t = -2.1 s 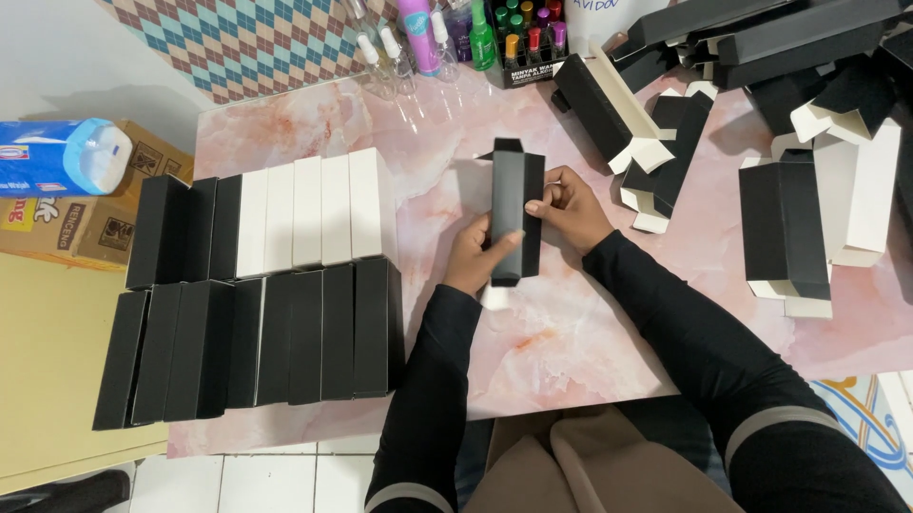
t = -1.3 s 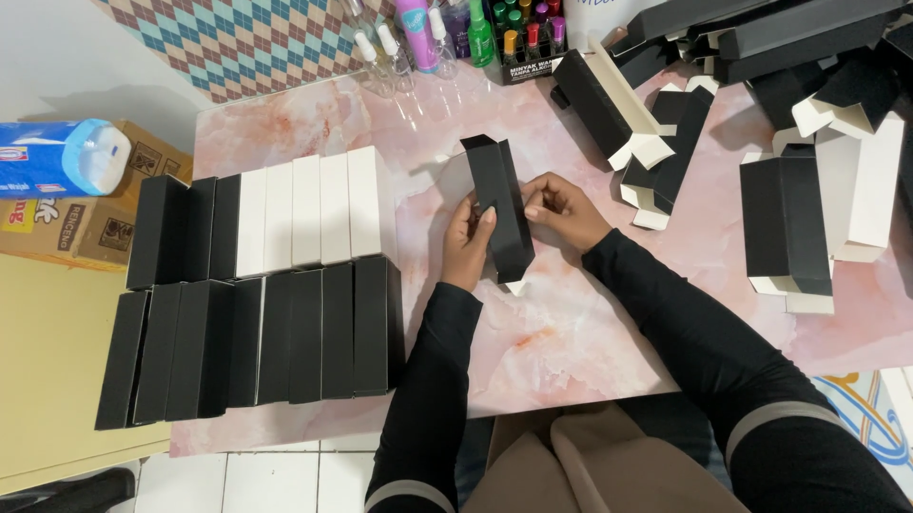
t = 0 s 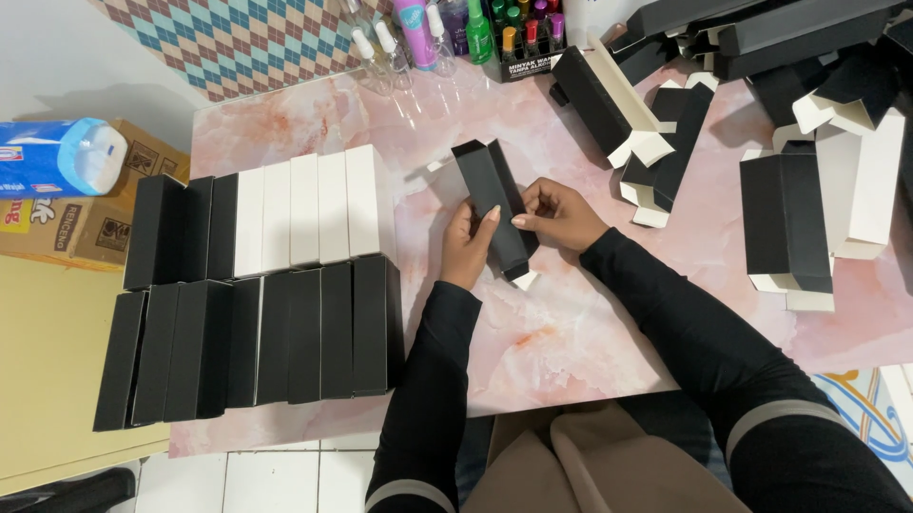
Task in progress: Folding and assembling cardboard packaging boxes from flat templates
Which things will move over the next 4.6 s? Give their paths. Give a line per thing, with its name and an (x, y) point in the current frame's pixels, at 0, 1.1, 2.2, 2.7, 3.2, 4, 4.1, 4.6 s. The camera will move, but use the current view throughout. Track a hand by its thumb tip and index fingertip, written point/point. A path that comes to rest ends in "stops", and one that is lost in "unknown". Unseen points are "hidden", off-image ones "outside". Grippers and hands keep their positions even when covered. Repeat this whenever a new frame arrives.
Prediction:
black cardboard box: (496, 209) (516, 256) (523, 274) (529, 270) (529, 272) (513, 243) (517, 205) (513, 190)
left hand: (496, 208)/(490, 188) (511, 220)/(501, 204) (505, 218)/(503, 219) (507, 211)/(508, 227) (506, 215)/(509, 226) (472, 202)/(475, 189) (473, 204)/(473, 184) (498, 213)/(474, 180)
right hand: (515, 219)/(518, 206) (516, 208)/(513, 192) (518, 202)/(518, 194) (523, 197)/(525, 205) (522, 202)/(523, 206) (516, 224)/(534, 225) (523, 187)/(527, 188) (547, 184)/(535, 174)

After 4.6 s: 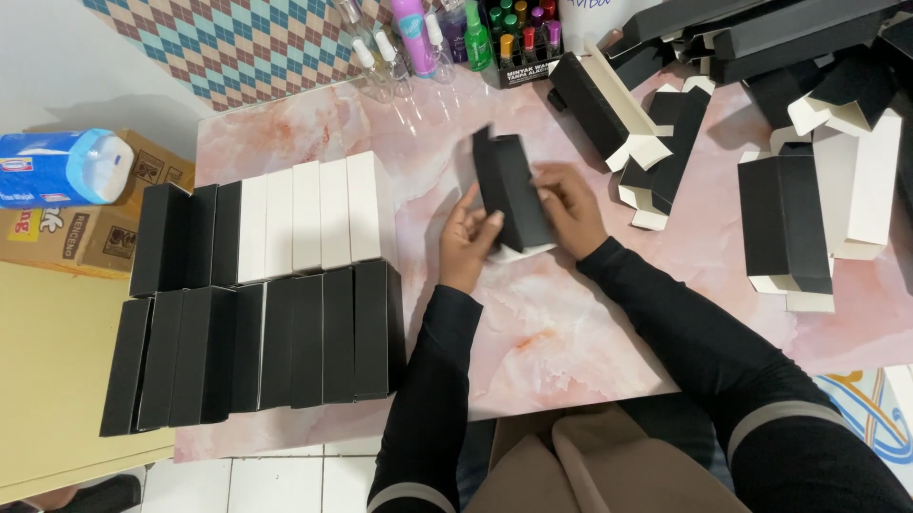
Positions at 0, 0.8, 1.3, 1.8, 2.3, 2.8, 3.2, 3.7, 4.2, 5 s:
black cardboard box: (512, 194) (523, 249) (523, 264) (522, 274) (520, 277) (526, 193) (506, 212) (516, 206) (520, 233) (524, 250)
left hand: (498, 217)/(474, 185) (516, 232)/(487, 187) (520, 233)/(511, 225) (515, 234)/(507, 204) (499, 213)/(501, 228) (526, 231)/(495, 186) (523, 236)/(502, 204) (521, 242)/(494, 204) (528, 260)/(489, 212) (514, 271)/(512, 245)
right hand: (546, 187)/(534, 178) (532, 193)/(527, 183) (527, 205)/(525, 193) (515, 213)/(511, 198) (515, 213)/(518, 211) (561, 177)/(564, 178) (519, 220)/(537, 204) (533, 224)/(538, 177) (524, 246)/(521, 203) (534, 253)/(548, 241)

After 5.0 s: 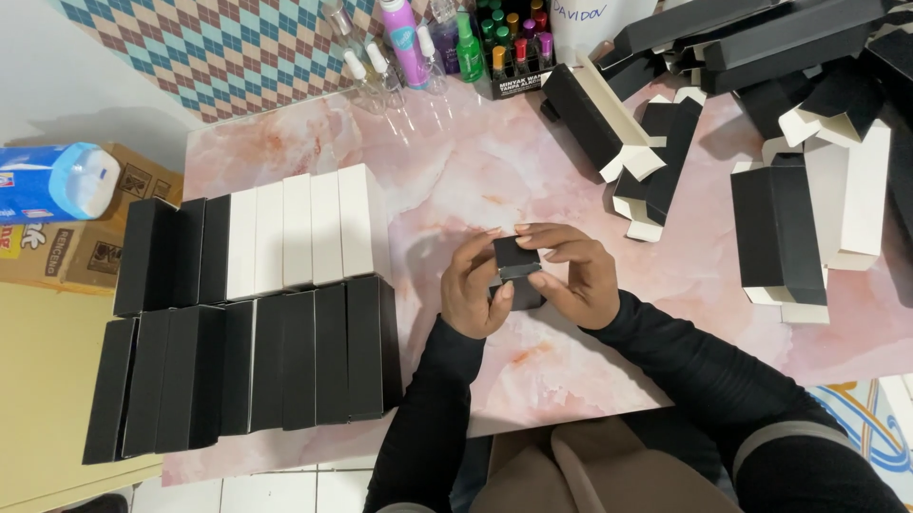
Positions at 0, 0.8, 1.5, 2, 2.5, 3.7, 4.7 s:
black cardboard box: (518, 266) (513, 262) (468, 206) (493, 234) (511, 262) (507, 264) (498, 218)
left hand: (508, 287)/(506, 260) (501, 279)/(501, 264) (466, 241)/(440, 212) (504, 259)/(468, 218) (526, 291)/(507, 253) (515, 285)/(493, 249) (532, 264)/(498, 203)
right hand: (528, 270)/(542, 258) (515, 274)/(517, 254) (519, 247)/(552, 206) (520, 253)/(521, 208) (535, 276)/(523, 259) (517, 280)/(513, 272) (513, 235)/(508, 207)

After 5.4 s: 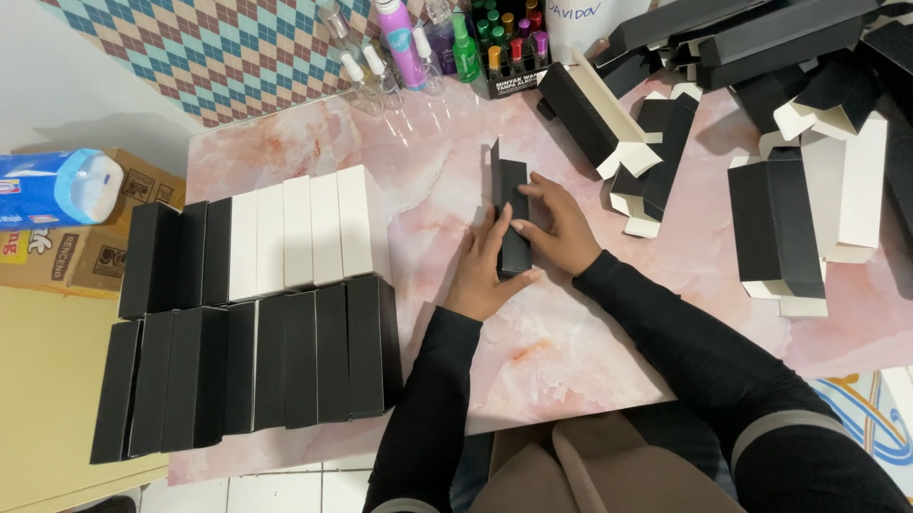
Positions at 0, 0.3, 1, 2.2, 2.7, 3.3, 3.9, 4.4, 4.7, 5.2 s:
black cardboard box: (512, 215) (511, 216) (514, 277) (520, 288) (521, 291) (521, 288) (530, 263) (529, 266) (522, 275) (516, 280)
left hand: (544, 271)/(509, 201) (533, 261)/(497, 201) (525, 261)/(494, 203) (524, 259)/(499, 228) (518, 249)/(500, 235) (513, 243)/(501, 231) (502, 238)/(493, 203) (561, 341)/(547, 267) (529, 335)/(504, 284) (528, 340)/(512, 294)
right hand: (515, 221)/(520, 186) (520, 218)/(516, 187) (527, 220)/(524, 180) (523, 220)/(520, 225) (513, 225)/(512, 230) (510, 218)/(514, 229) (533, 199)/(529, 191) (537, 199)/(536, 192) (515, 220)/(513, 197) (499, 252)/(500, 210)

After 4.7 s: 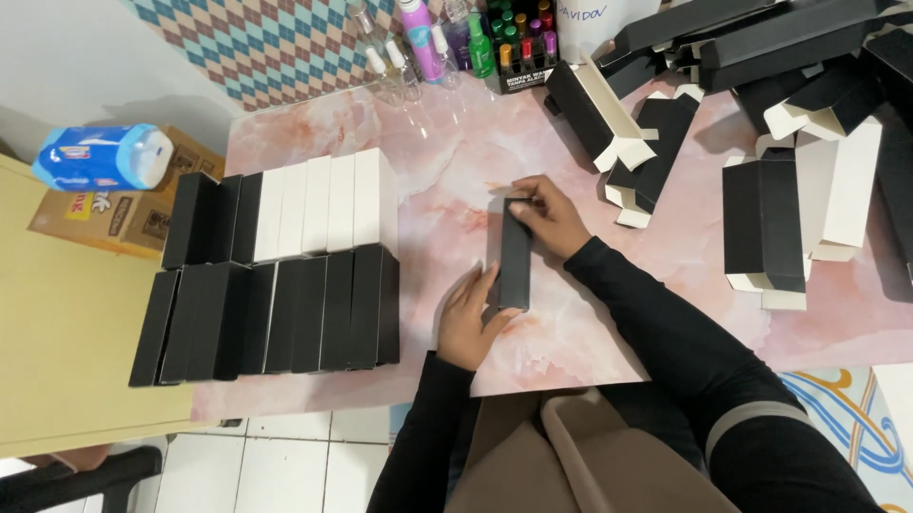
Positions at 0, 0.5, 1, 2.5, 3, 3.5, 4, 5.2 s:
black cardboard box: (515, 254) (509, 258) (510, 259) (505, 251) (423, 297) (272, 316) (247, 311) (238, 307)
left hand: (517, 308)/(496, 259) (516, 314)/(504, 271) (510, 312)/(504, 271) (511, 306)/(510, 275) (418, 368)/(417, 360) (263, 386)/(248, 374) (253, 371)/(225, 366) (563, 313)/(548, 254)
right hand: (512, 203)/(513, 182) (496, 231)/(499, 193) (505, 203)/(502, 195) (505, 199)/(503, 192) (430, 241)/(427, 227) (276, 277)/(272, 262) (254, 275)/(248, 265) (549, 304)/(538, 274)

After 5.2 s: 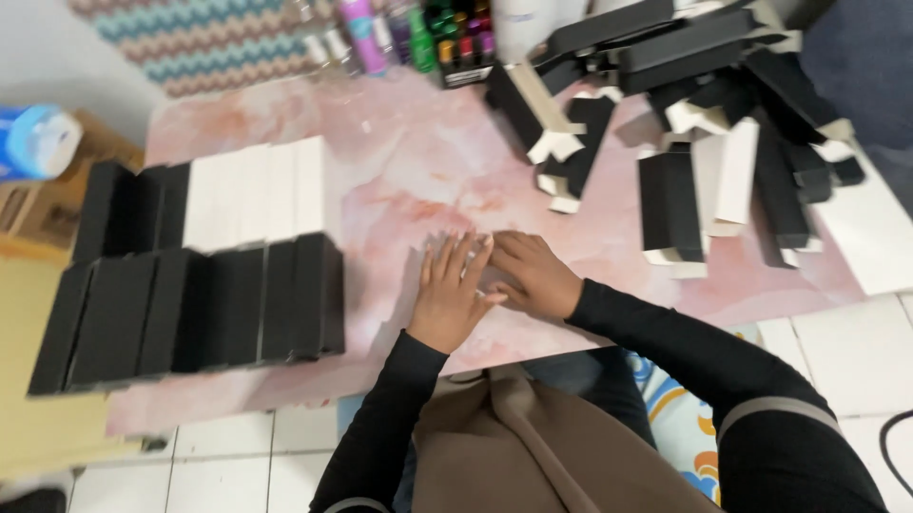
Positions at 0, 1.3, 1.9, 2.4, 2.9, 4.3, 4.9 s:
flat black box template: (671, 207) (671, 207) (669, 203) (615, 240) (485, 253) (487, 256) (481, 235)
left hand: (505, 294)/(490, 238) (633, 265)/(635, 217) (663, 236)/(660, 204) (615, 227)/(601, 203) (482, 239)/(460, 200) (490, 250)/(474, 216) (475, 236)/(449, 199)
right hand: (492, 288)/(481, 260) (648, 235)/(657, 220) (684, 231)/(695, 219) (635, 285)/(639, 275) (523, 310)/(515, 291) (512, 294)/(522, 293) (490, 274)/(499, 233)

